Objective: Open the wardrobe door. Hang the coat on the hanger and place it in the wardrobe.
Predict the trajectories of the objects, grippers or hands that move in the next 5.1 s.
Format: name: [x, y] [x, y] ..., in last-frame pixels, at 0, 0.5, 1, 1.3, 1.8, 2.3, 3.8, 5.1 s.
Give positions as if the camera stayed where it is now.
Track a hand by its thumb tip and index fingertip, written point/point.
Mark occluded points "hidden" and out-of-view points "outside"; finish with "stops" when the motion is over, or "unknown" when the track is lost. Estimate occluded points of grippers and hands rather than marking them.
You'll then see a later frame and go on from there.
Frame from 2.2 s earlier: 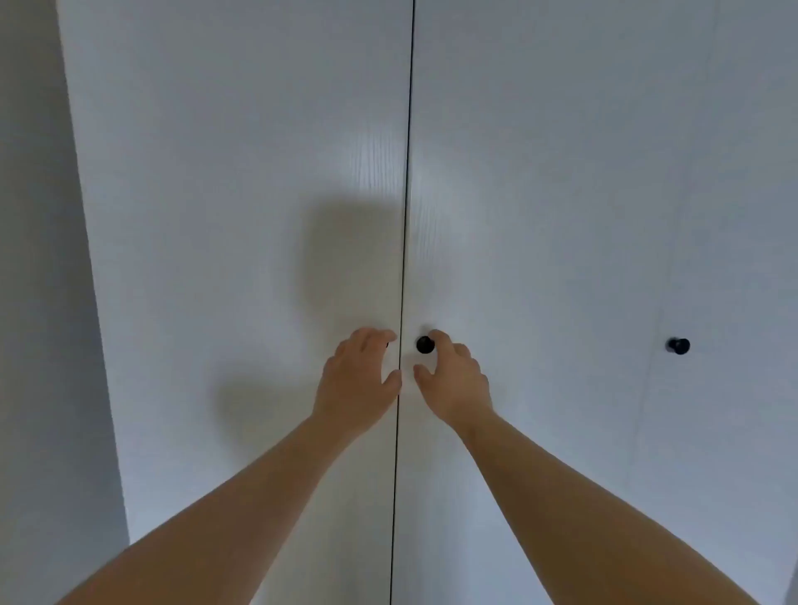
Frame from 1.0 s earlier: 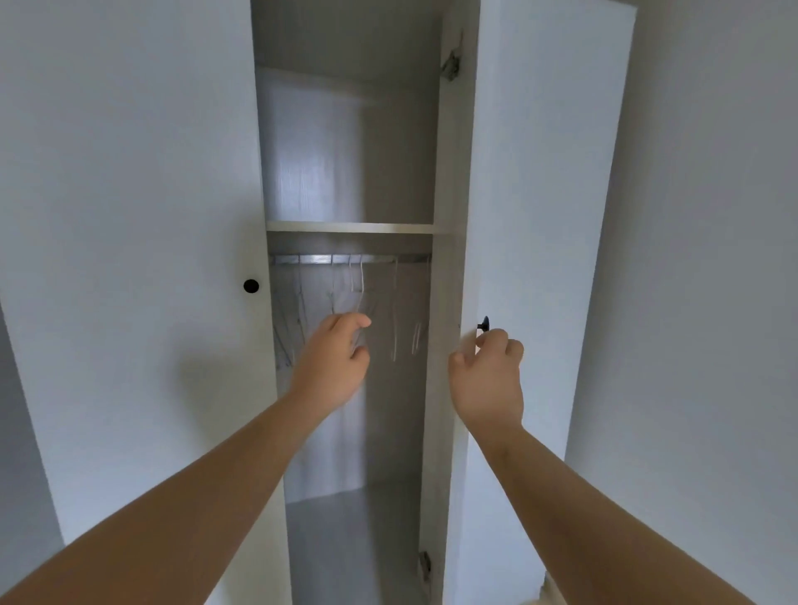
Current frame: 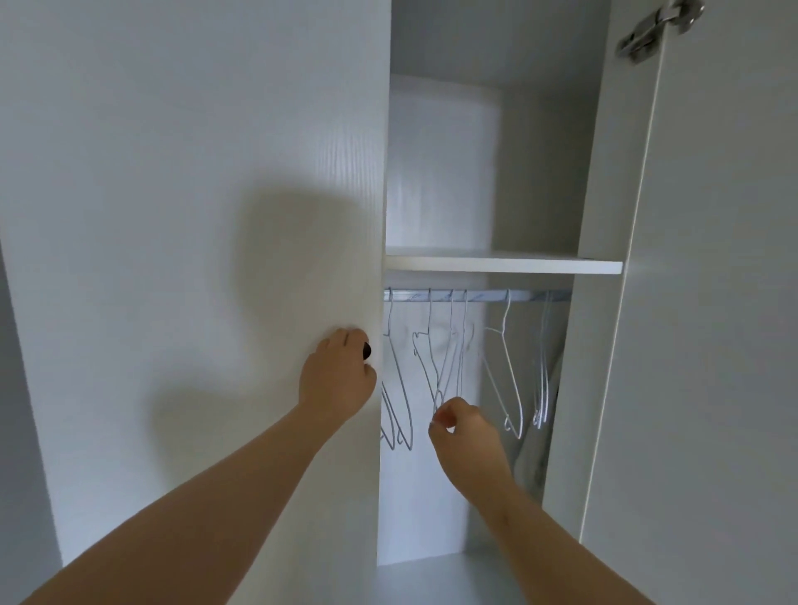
white wardrobe door, left-hinged: [199, 299] [174, 396] outside hidden hidden hidden hidden hidden
left hand: [359, 357]/[360, 344] [326, 429]/[314, 422] outside unknown
right hand: [435, 419]/[433, 418] [407, 478]/[398, 482] outside outside unknown

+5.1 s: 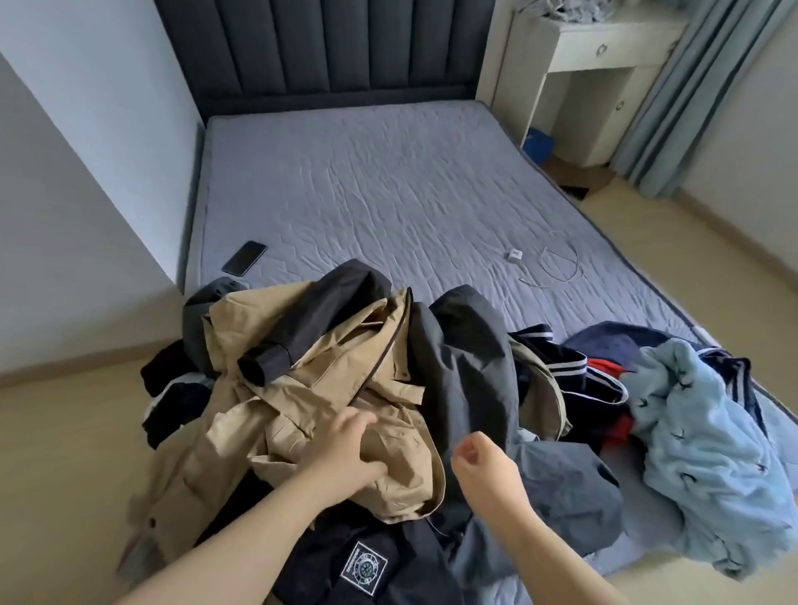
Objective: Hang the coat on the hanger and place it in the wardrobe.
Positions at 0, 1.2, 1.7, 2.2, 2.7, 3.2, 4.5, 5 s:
tan and black coat: [312, 399] [160, 409] outside outside outside hidden hidden hidden
left hand: [384, 461]/[377, 415] [86, 204]/[118, 167] outside unknown
right hand: [457, 451]/[453, 460] [213, 373]/[286, 263] outside outside unknown

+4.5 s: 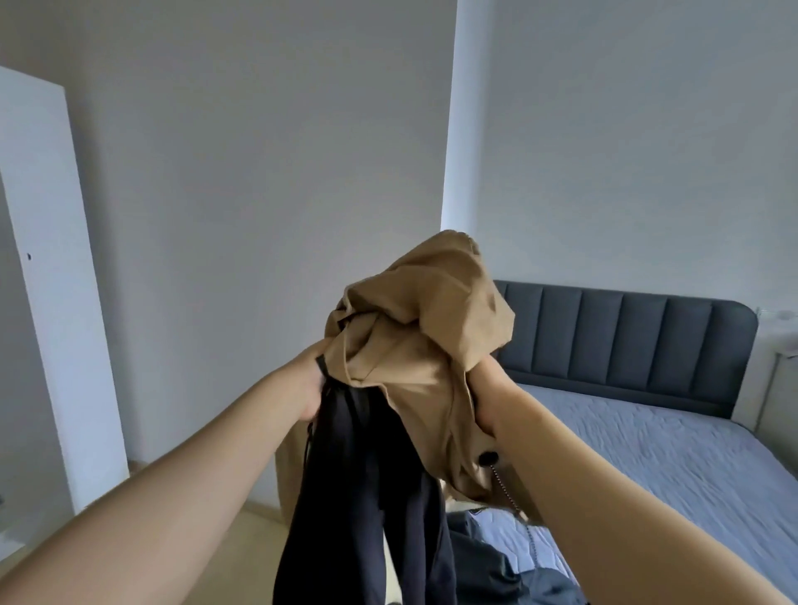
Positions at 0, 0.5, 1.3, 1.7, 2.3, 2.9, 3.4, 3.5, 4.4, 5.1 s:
tan and black coat: [393, 418] [382, 435] [365, 462] [259, 487] outside outside outside outside outside outside

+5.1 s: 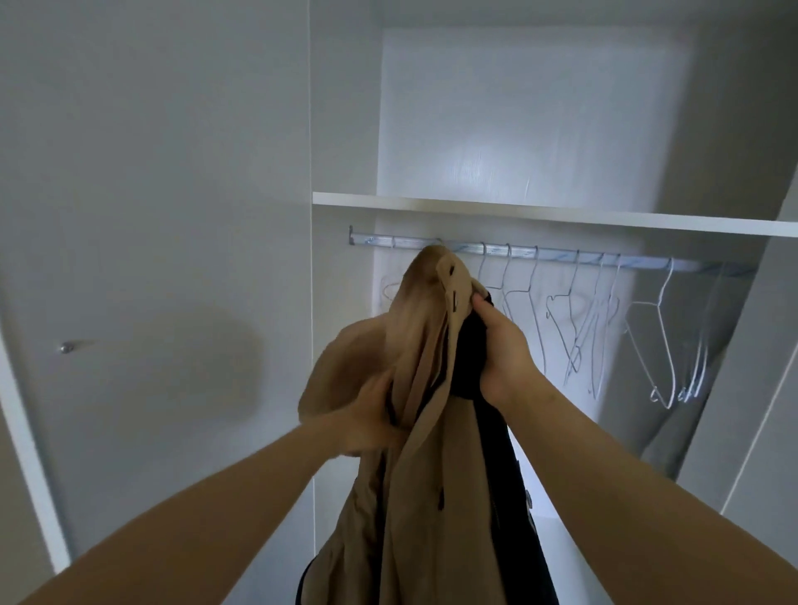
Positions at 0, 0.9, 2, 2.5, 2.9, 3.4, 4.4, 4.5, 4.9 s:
tan and black coat: [424, 449] [383, 499] [438, 477] [384, 459] [357, 398] [346, 367] [340, 423] [337, 442] [355, 510]
white wire hanger: hidden hidden [388, 311] [388, 311] [388, 311] [396, 310] [404, 330] [406, 344] [419, 386]
left hand: [405, 410]/[397, 375] [427, 360]/[428, 352] [391, 456]/[383, 473] [347, 339]/[348, 341] [357, 288]/[355, 291] [340, 280]/[337, 285] [347, 301]/[343, 309] [357, 311]/[355, 319] [379, 339]/[375, 357]
right hand: [467, 296]/[446, 297] [428, 393]/[424, 370] [488, 321]/[472, 311] [466, 365]/[457, 362] [409, 352]/[400, 354] [384, 336]/[397, 326] [423, 344]/[416, 356] [430, 362]/[422, 370] [490, 444]/[513, 473]

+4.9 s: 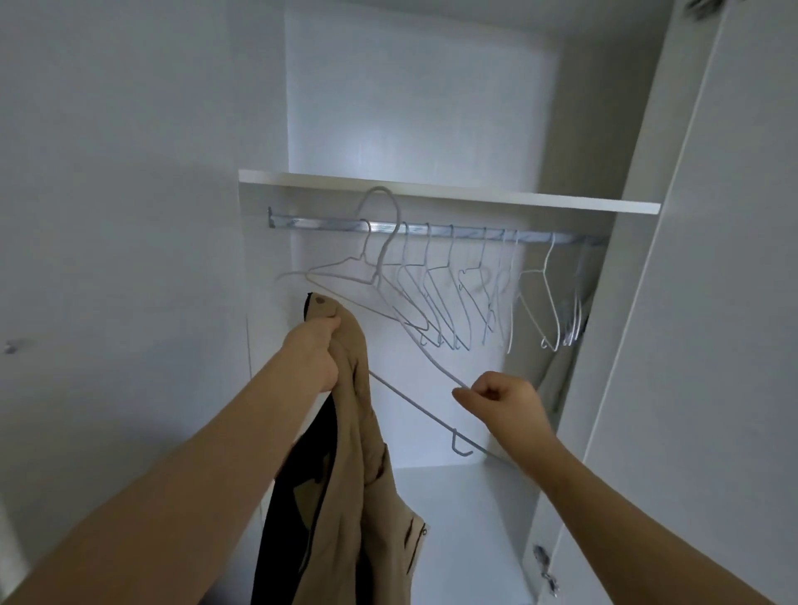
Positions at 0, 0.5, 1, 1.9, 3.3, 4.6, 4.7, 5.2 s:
tan and black coat: [337, 474] [463, 580] outside outside outside [352, 566] [333, 556] [384, 574]
white wire hanger: [393, 349] [498, 420] [732, 600] outside [632, 571] [497, 347] [478, 330] [367, 377]
left hand: [341, 313]/[334, 333] [440, 362]/[431, 365] [576, 406]/[537, 407] [444, 358]/[421, 359] [489, 549]/[496, 416] [405, 300]/[409, 284] [381, 277]/[386, 260] [265, 312]/[284, 305]
right hand: [455, 390]/[477, 408] [602, 538]/[674, 572] [630, 497]/[654, 513] [687, 513]/[719, 576] [589, 441]/[595, 462] [457, 540]/[438, 521] [457, 577]/[439, 544] [558, 419]/[535, 413]

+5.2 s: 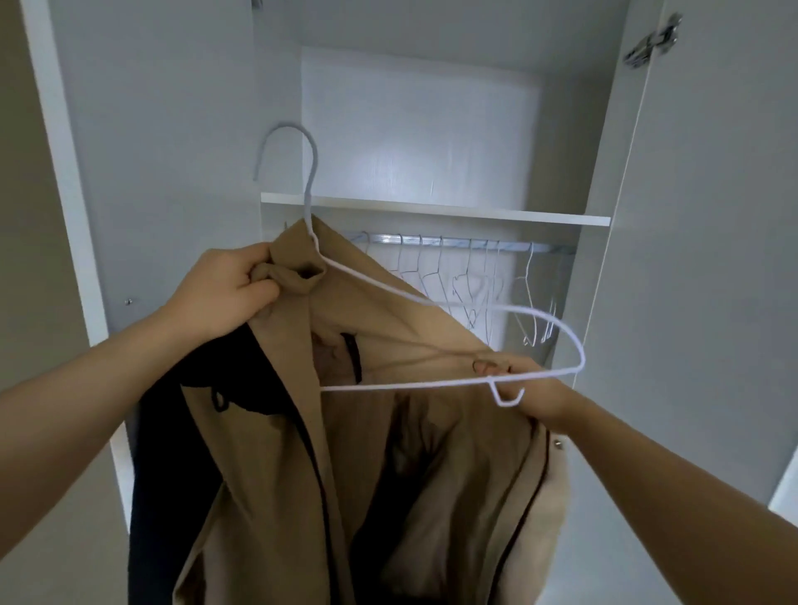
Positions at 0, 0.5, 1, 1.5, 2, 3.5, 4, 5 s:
tan and black coat: [343, 449] [393, 485] [439, 484] [427, 484] [465, 489] [452, 500] [398, 416] [332, 315]
white wire hanger: [334, 324] [409, 408] [445, 372] [467, 384] [493, 382] [449, 403] [379, 342] [330, 263]
left hand: [273, 281]/[285, 280] [365, 356]/[367, 340] [396, 336]/[399, 323] [409, 359]/[418, 330] [476, 420]/[489, 403] [405, 353]/[401, 350] [321, 327]/[336, 326] [297, 269]/[303, 268]
right hand: [476, 368]/[460, 364] [505, 345]/[499, 356] [479, 382]/[513, 350] [478, 375]/[491, 400] [508, 374]/[517, 394] [491, 402]/[494, 409] [398, 351]/[392, 351] [340, 257]/[342, 261]

